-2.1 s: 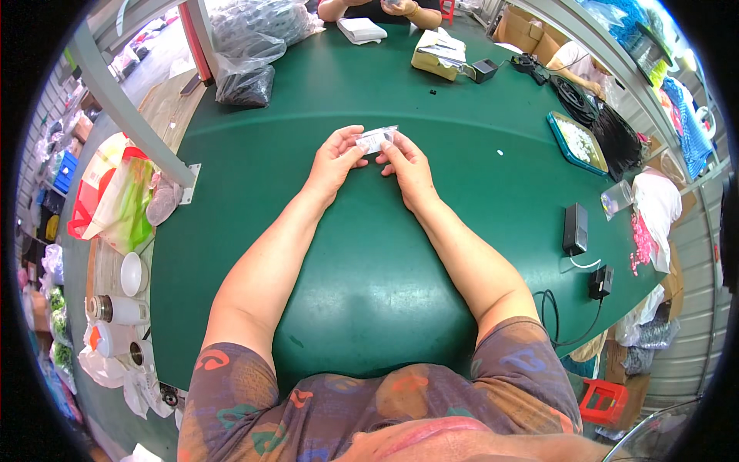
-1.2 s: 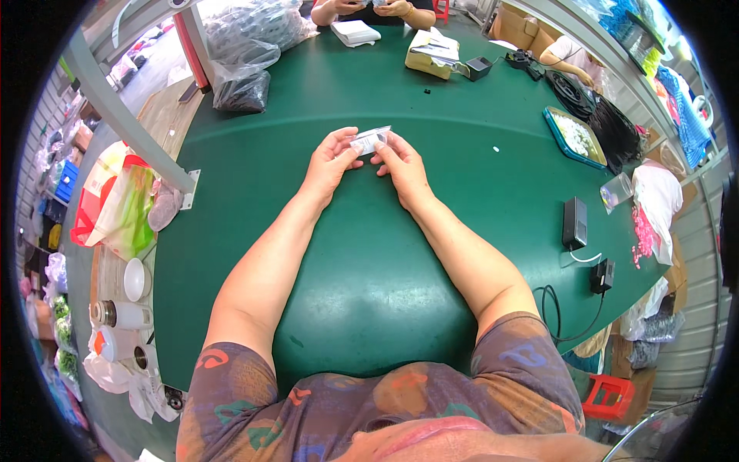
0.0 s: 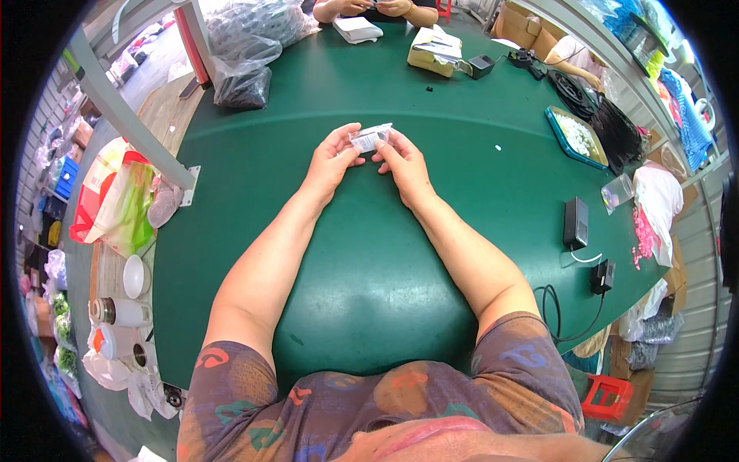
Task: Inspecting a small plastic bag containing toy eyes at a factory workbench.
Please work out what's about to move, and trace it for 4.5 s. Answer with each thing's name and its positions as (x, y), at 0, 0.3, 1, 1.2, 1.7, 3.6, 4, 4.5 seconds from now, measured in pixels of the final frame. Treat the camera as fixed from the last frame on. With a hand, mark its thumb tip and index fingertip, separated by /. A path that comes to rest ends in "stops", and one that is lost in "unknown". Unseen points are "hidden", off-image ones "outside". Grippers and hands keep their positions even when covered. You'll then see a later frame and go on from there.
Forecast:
left hand: (358, 147)/(359, 126) (358, 146)/(359, 126) (358, 145)/(359, 127) (358, 146)/(360, 127) (358, 145)/(359, 127) (354, 138)/(361, 127) (360, 142)/(365, 131) (371, 155)/(372, 121)

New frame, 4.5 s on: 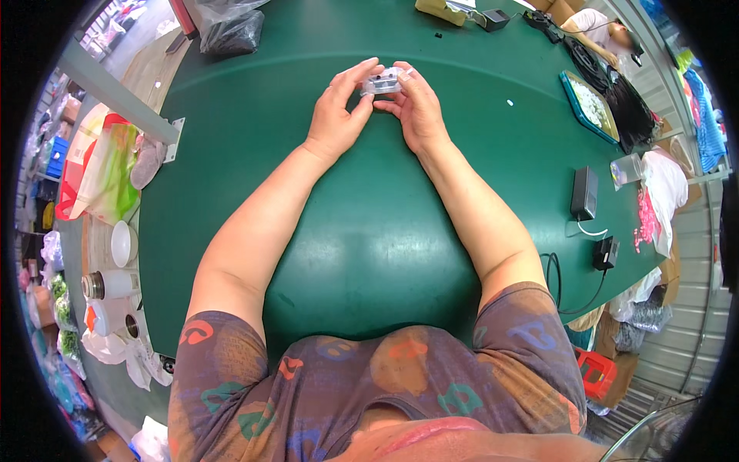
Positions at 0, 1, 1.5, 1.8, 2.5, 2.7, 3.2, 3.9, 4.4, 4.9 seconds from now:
left hand: (370, 97)/(373, 61) (372, 100)/(366, 64) (366, 95)/(357, 66) (367, 97)/(358, 71) (366, 99)/(359, 73) unknown
right hand: (402, 77)/(395, 67) (399, 94)/(398, 64) (392, 91)/(391, 67) stops

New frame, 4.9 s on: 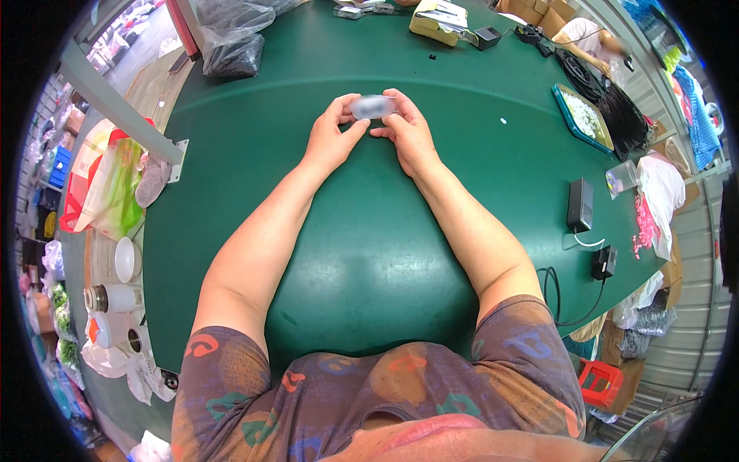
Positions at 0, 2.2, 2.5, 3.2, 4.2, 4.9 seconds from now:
right hand: (387, 117)/(384, 92) (384, 111)/(383, 92) (383, 112)/(382, 93) (385, 113)/(386, 89) (404, 93)/(376, 104) (398, 98)/(375, 106)

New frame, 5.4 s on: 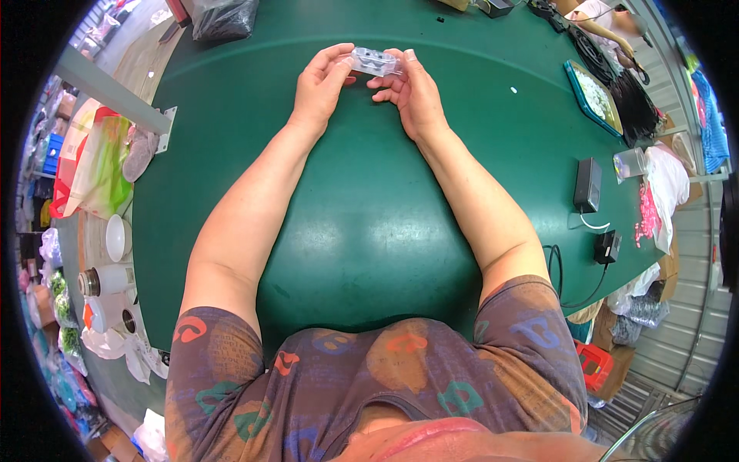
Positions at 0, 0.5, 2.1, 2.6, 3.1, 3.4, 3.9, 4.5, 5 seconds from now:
small clear plastic bag with toy eyes case: (374, 62) (369, 69) (361, 74) (362, 74) (361, 75) (361, 74) (361, 75) (361, 74) (377, 65)
left hand: (348, 59)/(354, 48) (348, 67)/(354, 48) (341, 73)/(354, 56) (340, 74)/(354, 55) (341, 72)/(354, 56) (340, 72)/(354, 55) (340, 73)/(354, 55) (339, 72)/(354, 55) (360, 67)/(361, 48)
right hand: (405, 55)/(383, 54) (386, 66)/(377, 59) unknown

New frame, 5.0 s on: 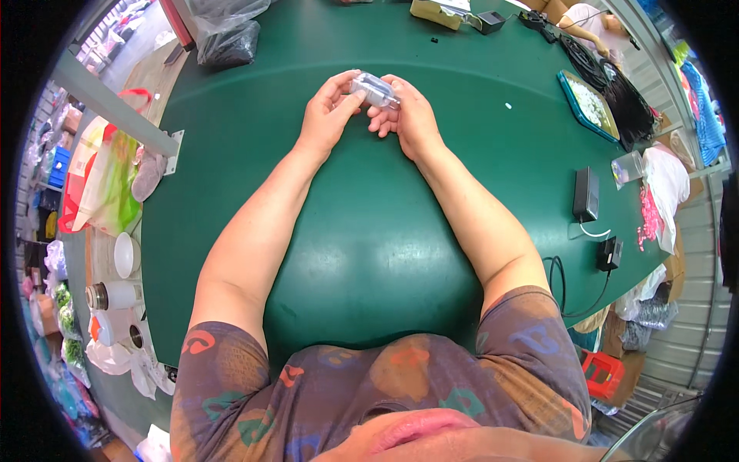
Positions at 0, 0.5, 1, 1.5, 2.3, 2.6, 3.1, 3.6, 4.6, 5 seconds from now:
small clear plastic bag with toy eyes case: (375, 90) (374, 89) (372, 90) (370, 91) (369, 94) (369, 96) (362, 106) (389, 82) (364, 82) (364, 82)
left hand: (359, 93)/(359, 75) (360, 92)/(357, 78) (355, 97)/(355, 72) (355, 96)/(354, 73) (355, 96)/(351, 71) (356, 96)/(351, 73) (354, 95)/(351, 79) (374, 104)/(358, 72) (346, 86)/(349, 68) (348, 87)/(343, 65)
right hand: (397, 83)/(378, 84) (401, 80)/(378, 81) (384, 105)/(378, 80) (384, 104)/(378, 81) (390, 97)/(388, 73) (376, 100)/(383, 78) (358, 113)/(365, 95) (392, 86)/(396, 73) (389, 90)/(381, 81) (389, 87)/(381, 82)

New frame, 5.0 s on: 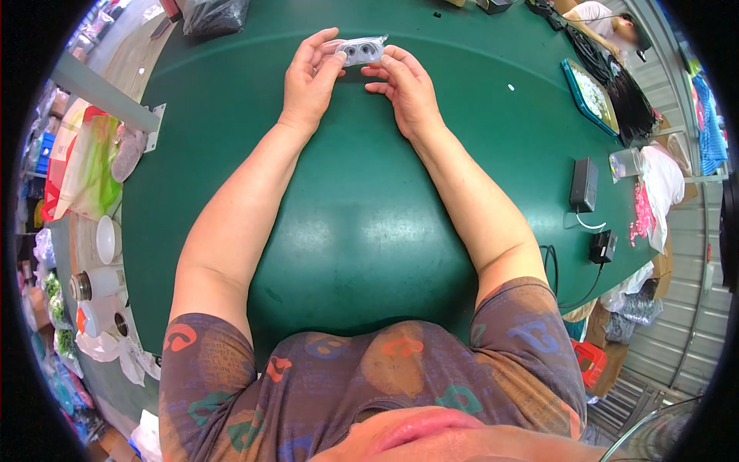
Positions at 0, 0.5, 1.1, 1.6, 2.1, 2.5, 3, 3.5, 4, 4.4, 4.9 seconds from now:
small clear plastic bag with toy eyes case: (359, 51) (354, 54) (351, 54) (350, 58) (348, 61) (348, 61) (356, 56) (357, 59) (360, 59) (360, 59) (370, 47)
left hand: (341, 55)/(337, 32) (335, 61)/(334, 31) (338, 62)/(332, 31) (343, 58)/(339, 49) (338, 59)/(337, 51) (337, 58)/(337, 50) (342, 55)/(340, 46) (332, 45)/(345, 47) (332, 43)/(345, 47) (333, 46)/(338, 43) (338, 39)/(337, 35)
right hand: (386, 57)/(377, 52) (378, 64)/(372, 54) (371, 67)/(370, 50) (371, 70)/(370, 52) (370, 74)/(368, 53) unknown

